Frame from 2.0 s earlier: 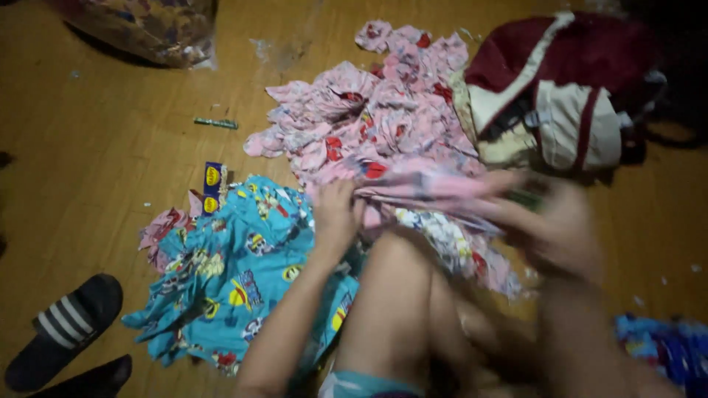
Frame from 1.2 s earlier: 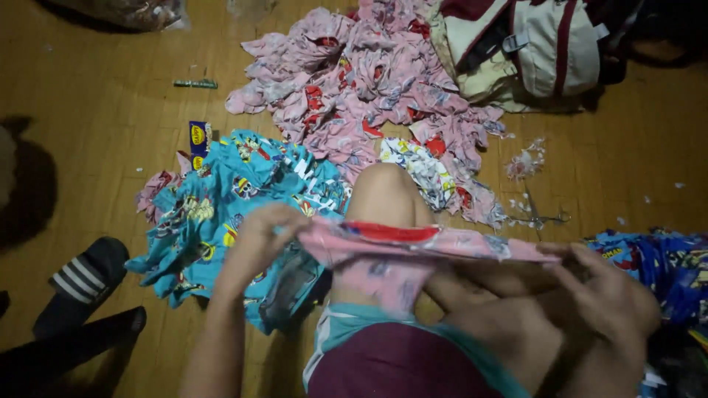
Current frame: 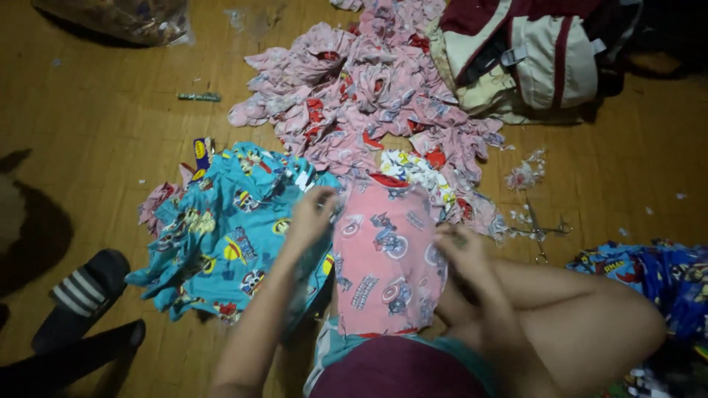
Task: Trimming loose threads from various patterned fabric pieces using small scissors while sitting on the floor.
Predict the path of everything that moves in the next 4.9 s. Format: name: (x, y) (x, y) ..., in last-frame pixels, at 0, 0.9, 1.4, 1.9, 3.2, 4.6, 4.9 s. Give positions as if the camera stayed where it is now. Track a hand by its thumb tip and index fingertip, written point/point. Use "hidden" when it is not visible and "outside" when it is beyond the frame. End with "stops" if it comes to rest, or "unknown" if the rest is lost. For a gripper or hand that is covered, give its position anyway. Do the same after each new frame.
white dinosaur-print shirt: (420, 177) (464, 138) (545, 238) (505, 291) (481, 281) (505, 279) (456, 269)
small green-handled thread snips: hidden (535, 130) (667, 221) (598, 280) (550, 270) (575, 268) (526, 260)
left hand: (337, 200)/(336, 193) (396, 180)/(400, 174) (508, 261)/(506, 252) (482, 284)/(482, 280) (506, 282)/(500, 271) (478, 281)/(484, 280) (477, 253)/(472, 246)
right hand: (430, 241)/(434, 233) (519, 120)/(518, 125) (630, 210)/(634, 202) (557, 295)/(551, 276) (523, 274)/(530, 256) (545, 279)/(539, 266) (506, 267)/(524, 241)

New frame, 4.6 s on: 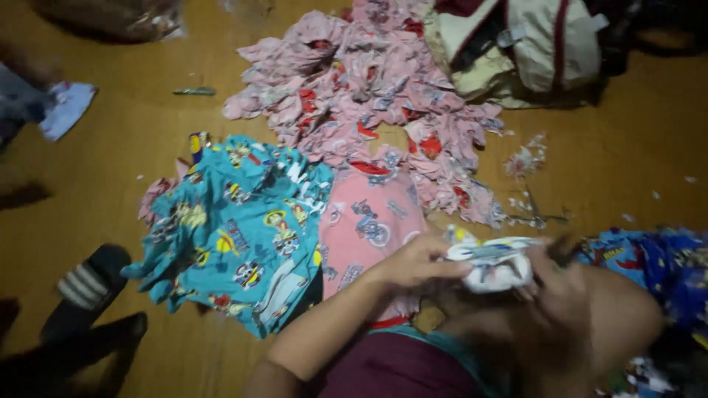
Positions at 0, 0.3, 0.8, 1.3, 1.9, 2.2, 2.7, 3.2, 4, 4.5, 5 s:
white dinosaur-print shirt: (492, 263) (443, 254) (447, 231) (447, 235) (510, 300) (449, 292) (470, 266) (485, 260) (458, 223) stops
small green-handled thread snips: (562, 250) (512, 243) (506, 270) (509, 269) (563, 266) (593, 264) (555, 256) (557, 246) (530, 273) stops
left hand: (461, 266)/(468, 265) (458, 237)/(454, 230) (463, 248)/(455, 234) (469, 253)/(460, 240) (450, 298)/(463, 299) (437, 208)/(480, 206) (473, 266)/(472, 205) (469, 247)/(478, 261) (484, 244)/(473, 210) (485, 250)/(457, 178) (481, 246)/(475, 228)
right hand: (532, 262)/(527, 249) (492, 251)/(511, 224) (483, 274)/(498, 247) (490, 270)/(502, 247) (607, 271)/(620, 255) (545, 270)/(543, 254) (514, 253)/(512, 247) (524, 237)/(520, 235) (506, 278)/(517, 251) (498, 277)/(509, 254) (502, 274)/(513, 251)

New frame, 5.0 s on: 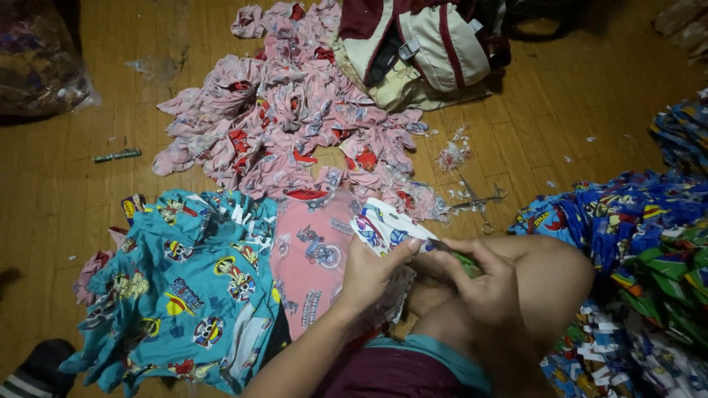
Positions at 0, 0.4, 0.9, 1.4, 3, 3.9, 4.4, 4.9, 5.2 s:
white dinosaur-print shirt: (387, 232) (385, 230) (388, 234) (384, 232) (110, 330) (178, 295) (154, 299) stops
pale pink cartoon-print shirt: hidden hidden hidden hidden hidden (345, 180) (357, 163) (404, 159) (474, 149)
small green-handled thread snips: (458, 260) (457, 258) (455, 257) (451, 255) hidden hidden hidden hidden (653, 115)
left hand: (411, 245)/(404, 229) (401, 236)/(399, 224) (408, 244)/(402, 226) (402, 237)/(378, 196) outside (185, 229)/(164, 208) (188, 220)/(158, 198) (359, 193)/(355, 155) (323, 192)/(325, 186)
right hand: (439, 265)/(443, 242) (440, 264)/(447, 242) (438, 264)/(445, 240) (434, 265)/(439, 241) (243, 123)/(250, 106) (289, 173)/(296, 161) (356, 166)/(362, 152) (449, 123)/(445, 111) (607, 109)/(604, 99)

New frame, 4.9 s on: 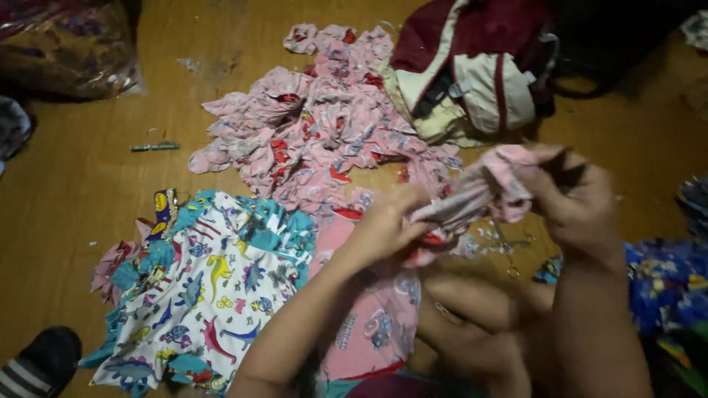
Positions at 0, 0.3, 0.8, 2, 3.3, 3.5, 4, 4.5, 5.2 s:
pale pink cartoon-print shirt: (476, 199) (555, 202) (527, 227) (559, 274) (397, 321) (388, 314) stops
pale pink cartoon-print shirt: hidden hidden hidden hidden (437, 239) (437, 239) (427, 225) (528, 188) (579, 305)
small green-handled thread snips: hidden outside outside (702, 268) (467, 207) hidden hidden hidden outside
left hand: (424, 225)/(426, 189) (388, 219)/(390, 214) (279, 189)/(278, 178) (402, 252)/(416, 241) (353, 259)/(347, 238) (394, 270)/(387, 245) (391, 268)/(384, 245) (391, 272)/(383, 245) (511, 278)/(499, 249)
right hand: (531, 173)/(527, 161) (703, 182)/(696, 171) outside (648, 285)/(654, 232) (448, 211)/(450, 215) (443, 235)/(445, 233) (434, 230)/(432, 222) (574, 167)/(567, 155) outside/(700, 229)

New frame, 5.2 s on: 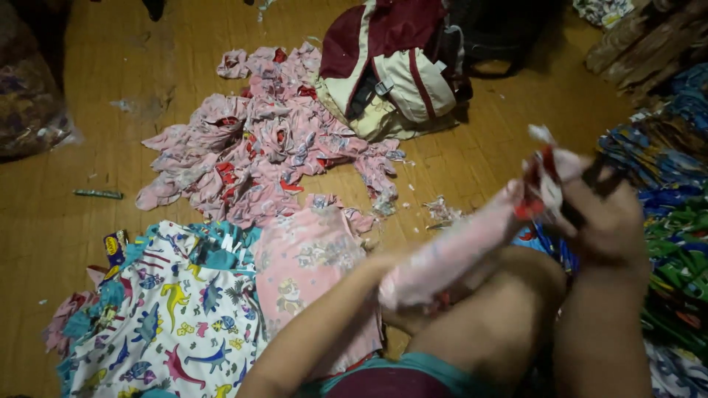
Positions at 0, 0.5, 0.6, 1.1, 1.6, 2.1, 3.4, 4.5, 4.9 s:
pale pink cartoon-print shirt: (470, 238) (481, 264) (463, 263) (512, 239) (512, 227) (361, 216) (305, 285) stops
pink superhero-print shirt with red collar: (378, 179) (378, 179) (378, 179) (378, 179) (378, 179) hidden (383, 181) (502, 206) (413, 248)
small green-handled thread snips: (600, 177) (557, 220) (551, 226) (638, 159) (568, 155) (504, 150) hidden hidden (507, 279)
left hand: (436, 236)/(427, 216) (427, 226)/(434, 220) (442, 235)/(454, 227) (395, 216)/(394, 219) (475, 249)/(484, 217) (242, 182)/(245, 171) (342, 267)/(328, 241) (379, 243)/(393, 242) (399, 225)/(408, 222)
right hand: (568, 181)/(547, 158) (571, 261)/(576, 245) (527, 258)/(509, 223) (600, 160)/(590, 162) (576, 197)/(561, 175) (500, 174)/(488, 147) (392, 173)/(395, 175) (574, 157)/(579, 150) (475, 294)/(469, 271)

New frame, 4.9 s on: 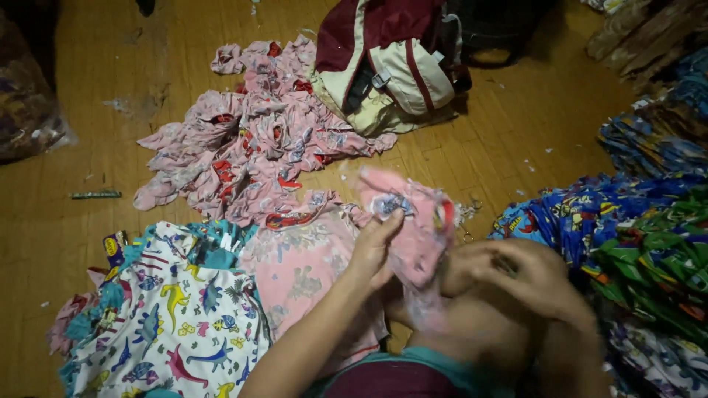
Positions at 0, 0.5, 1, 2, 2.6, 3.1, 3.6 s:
pink superhero-print shirt with red collar: (412, 238) (372, 217) (254, 242) (336, 304) (322, 307) (319, 290) (319, 290)
crumpled pink printed shirt: hidden hidden hidden (225, 200) (225, 200) (239, 187) (202, 155)
small green-handled thread snips: (506, 264) (481, 237) (419, 219) (445, 214) (322, 251) (339, 209) (358, 164)
left hand: (397, 215)/(405, 212) (314, 184)/(343, 184) (157, 228)/(197, 174) (153, 332)/(163, 302) (297, 214)/(292, 198) (222, 185)/(216, 186) (166, 97)/(164, 102)
right hand: (475, 280)/(468, 258) (458, 237)/(469, 226) (399, 230)/(384, 212) (427, 234)/(425, 219) (324, 251)/(312, 229) (353, 196)/(363, 172) (346, 173)/(339, 168)

